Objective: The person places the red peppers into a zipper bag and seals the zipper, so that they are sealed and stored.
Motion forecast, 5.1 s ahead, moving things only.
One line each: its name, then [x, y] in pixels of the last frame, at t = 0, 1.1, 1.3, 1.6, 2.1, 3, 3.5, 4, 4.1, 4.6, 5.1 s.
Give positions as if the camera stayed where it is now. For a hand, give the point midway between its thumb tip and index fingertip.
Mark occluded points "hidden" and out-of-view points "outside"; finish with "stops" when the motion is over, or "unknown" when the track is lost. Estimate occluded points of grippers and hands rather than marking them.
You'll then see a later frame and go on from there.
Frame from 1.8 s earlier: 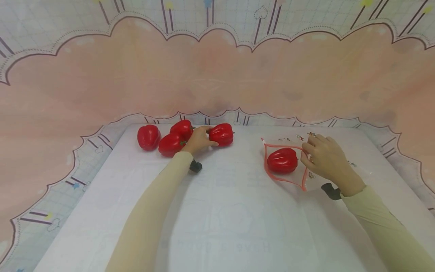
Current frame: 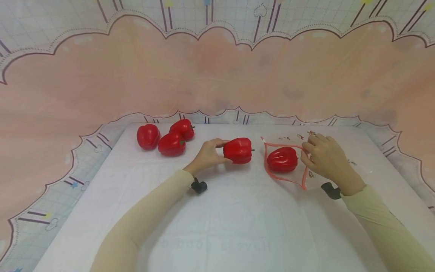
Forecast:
red bell pepper: [238, 150] [255, 158] [257, 158] [259, 159] [264, 159] [270, 161] [273, 163] [279, 163] [280, 162] [282, 159] [281, 157]
red bell pepper: [282, 159] [285, 160] [286, 159] [288, 160] [292, 159] [297, 159] [297, 160] [299, 159] stops
left hand: [227, 151] [244, 158] [246, 158] [248, 158] [254, 158] [260, 160] [262, 162] [268, 162] [270, 162] [270, 159] [268, 158]

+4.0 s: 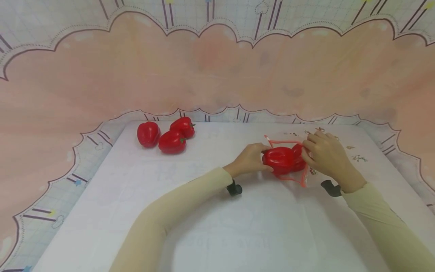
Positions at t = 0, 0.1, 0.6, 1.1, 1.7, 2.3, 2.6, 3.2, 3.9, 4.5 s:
red bell pepper: [279, 160] [280, 159] [282, 157] [281, 154] [281, 158] [286, 156] [287, 157] [289, 157] [290, 161] [293, 162]

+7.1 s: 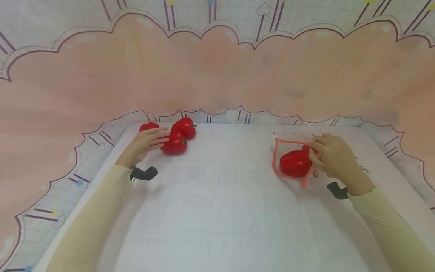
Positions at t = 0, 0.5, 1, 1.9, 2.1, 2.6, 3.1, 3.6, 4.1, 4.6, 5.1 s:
left hand: [161, 130] [150, 131] [151, 137] [159, 143] [160, 143] [162, 144] [163, 145] stops

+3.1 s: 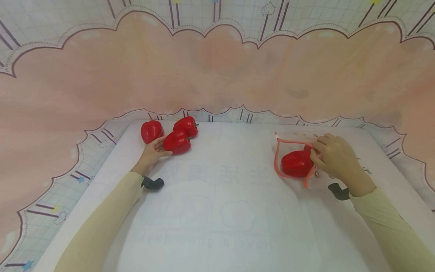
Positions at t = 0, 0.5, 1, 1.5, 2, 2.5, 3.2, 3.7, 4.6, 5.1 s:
red bell pepper: [177, 143] [177, 143] [177, 143] [178, 142] [178, 142] [180, 143] [183, 143] [192, 141] [217, 145] [231, 148]
left hand: [165, 143] [166, 144] [166, 144] [167, 141] [167, 142] [168, 141] [172, 141] [181, 139] [205, 143] [220, 145]

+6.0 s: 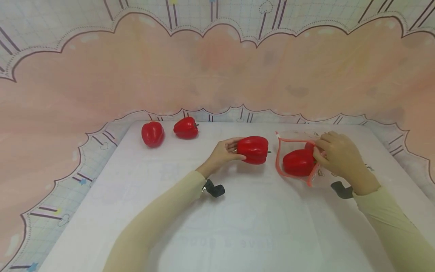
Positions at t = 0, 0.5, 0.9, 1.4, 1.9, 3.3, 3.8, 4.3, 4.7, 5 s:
red bell pepper: [298, 163] [298, 163] [298, 163] [298, 161] [299, 160] [302, 160] [306, 159] [304, 159] [308, 158] [310, 156]
red bell pepper: [252, 150] [258, 153] [264, 156] [267, 156] [269, 154] [274, 158] [282, 157] [279, 159] [285, 157] [288, 154]
clear zipper bag with orange seal: [315, 158] [315, 158] [316, 157] [317, 155] [318, 154] [320, 153] stops
left hand: [241, 147] [247, 150] [253, 153] [256, 152] [257, 151] [263, 155] [271, 155] [268, 156] [275, 154] [278, 151]
right hand: [311, 149] [310, 148] [313, 146] [314, 143] [317, 141] stops

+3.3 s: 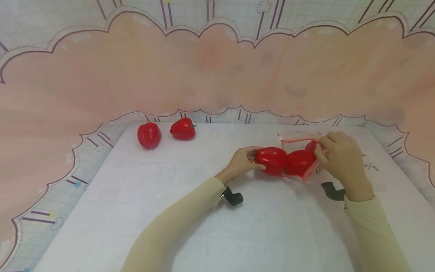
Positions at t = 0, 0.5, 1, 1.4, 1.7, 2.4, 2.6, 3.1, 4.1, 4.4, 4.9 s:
red bell pepper: [300, 163] [304, 163] [302, 163] [306, 161] [308, 159] [310, 158] [311, 159] [313, 160] [319, 161] stops
red bell pepper: [271, 161] [280, 160] [276, 162] [283, 160] [286, 157] [289, 156] [290, 161] [293, 163] [301, 164] stops
left hand: [261, 158] [269, 157] [266, 158] [273, 156] [276, 154] [279, 155] [279, 158] [282, 158] [285, 157] [281, 157] [268, 153]

